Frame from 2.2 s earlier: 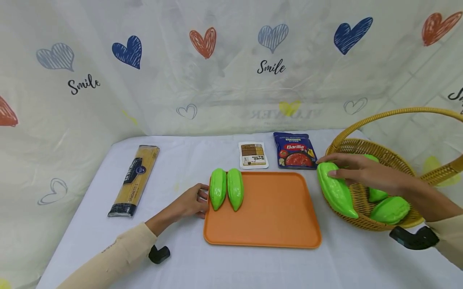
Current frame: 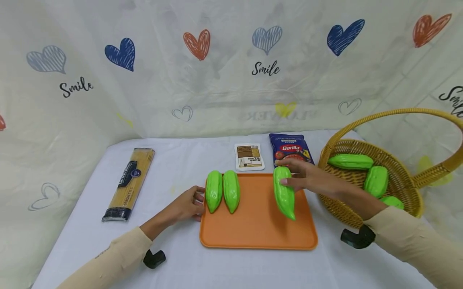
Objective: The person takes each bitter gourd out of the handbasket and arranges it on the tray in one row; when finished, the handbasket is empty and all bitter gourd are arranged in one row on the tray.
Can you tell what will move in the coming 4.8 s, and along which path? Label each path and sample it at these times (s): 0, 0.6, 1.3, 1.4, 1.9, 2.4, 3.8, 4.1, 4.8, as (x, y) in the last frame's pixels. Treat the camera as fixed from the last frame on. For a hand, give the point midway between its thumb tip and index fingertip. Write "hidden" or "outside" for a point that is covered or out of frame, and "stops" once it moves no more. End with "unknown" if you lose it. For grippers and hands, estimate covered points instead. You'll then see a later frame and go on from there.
green bitter gourd: (284, 193) (276, 193) (263, 198) (261, 197) (258, 194) (251, 191) stops
right hand: (284, 174) (277, 176) (266, 182) (265, 181) (261, 179) (256, 177) (259, 176) (262, 173) (288, 177)

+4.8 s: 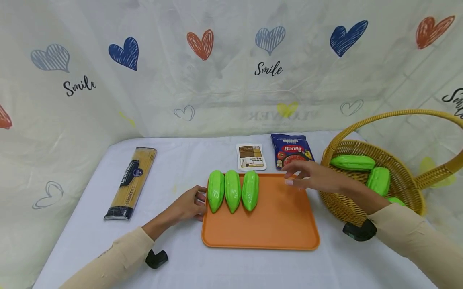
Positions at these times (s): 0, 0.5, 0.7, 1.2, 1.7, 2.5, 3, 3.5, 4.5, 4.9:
green bitter gourd: (378, 181) (378, 181) (378, 181) (378, 181) (378, 181) (369, 184) hidden hidden (356, 175) (351, 175)
right hand: (291, 177) (328, 172) (344, 168) (366, 157) (371, 158) (374, 164) unknown

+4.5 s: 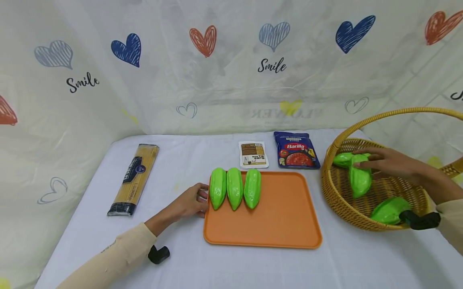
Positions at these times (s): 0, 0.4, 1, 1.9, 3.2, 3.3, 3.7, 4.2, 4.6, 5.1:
green bitter gourd: (360, 175) (356, 174) (351, 176) (347, 181) (320, 197) (316, 197) (304, 195) (288, 197) (278, 196) (273, 191)
right hand: (362, 159) (360, 158) (354, 159) (350, 163) (319, 179) (316, 179) (305, 178) (288, 180) (279, 180) (276, 176)

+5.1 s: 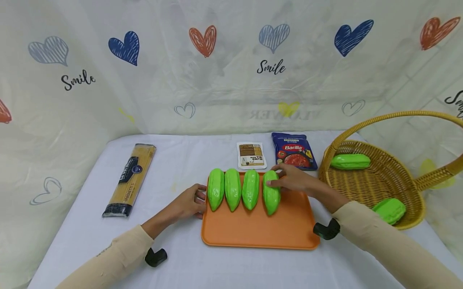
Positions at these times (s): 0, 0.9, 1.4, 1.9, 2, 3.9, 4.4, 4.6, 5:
green bitter gourd: (350, 161) (350, 161) (350, 161) (350, 161) (350, 161) (348, 164) (346, 171) stops
right hand: (274, 177) (269, 176) (276, 173) (302, 170) (312, 170) (360, 156) (354, 160) stops

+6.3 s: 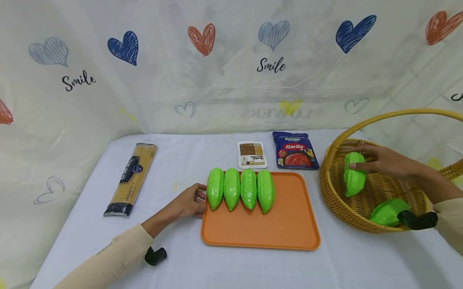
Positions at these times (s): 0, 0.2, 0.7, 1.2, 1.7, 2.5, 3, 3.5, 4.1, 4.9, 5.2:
green bitter gourd: (354, 173) (355, 175) (358, 183) (354, 188) (346, 194) (326, 198) (308, 197) (294, 197) (285, 194) (282, 190) (281, 189)
right hand: (358, 159) (359, 159) (359, 165) (356, 170) (347, 175) (328, 180) (310, 182) (296, 182) (286, 178) (284, 174) (285, 173)

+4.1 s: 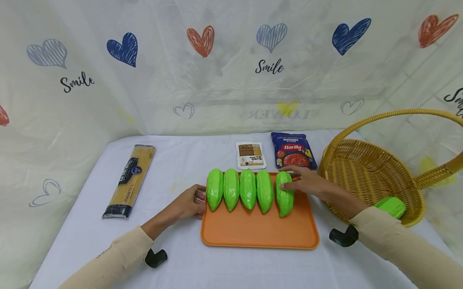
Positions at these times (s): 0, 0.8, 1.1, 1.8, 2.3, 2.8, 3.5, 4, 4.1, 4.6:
green bitter gourd: (390, 208) (390, 208) (390, 208) (390, 208) (390, 208) (390, 208) (383, 209) (370, 203) (370, 203) (360, 199)
right hand: (285, 178) (283, 174) (283, 173) (303, 175) (332, 178) (369, 172) (375, 178) (367, 171) (365, 170) (359, 168)

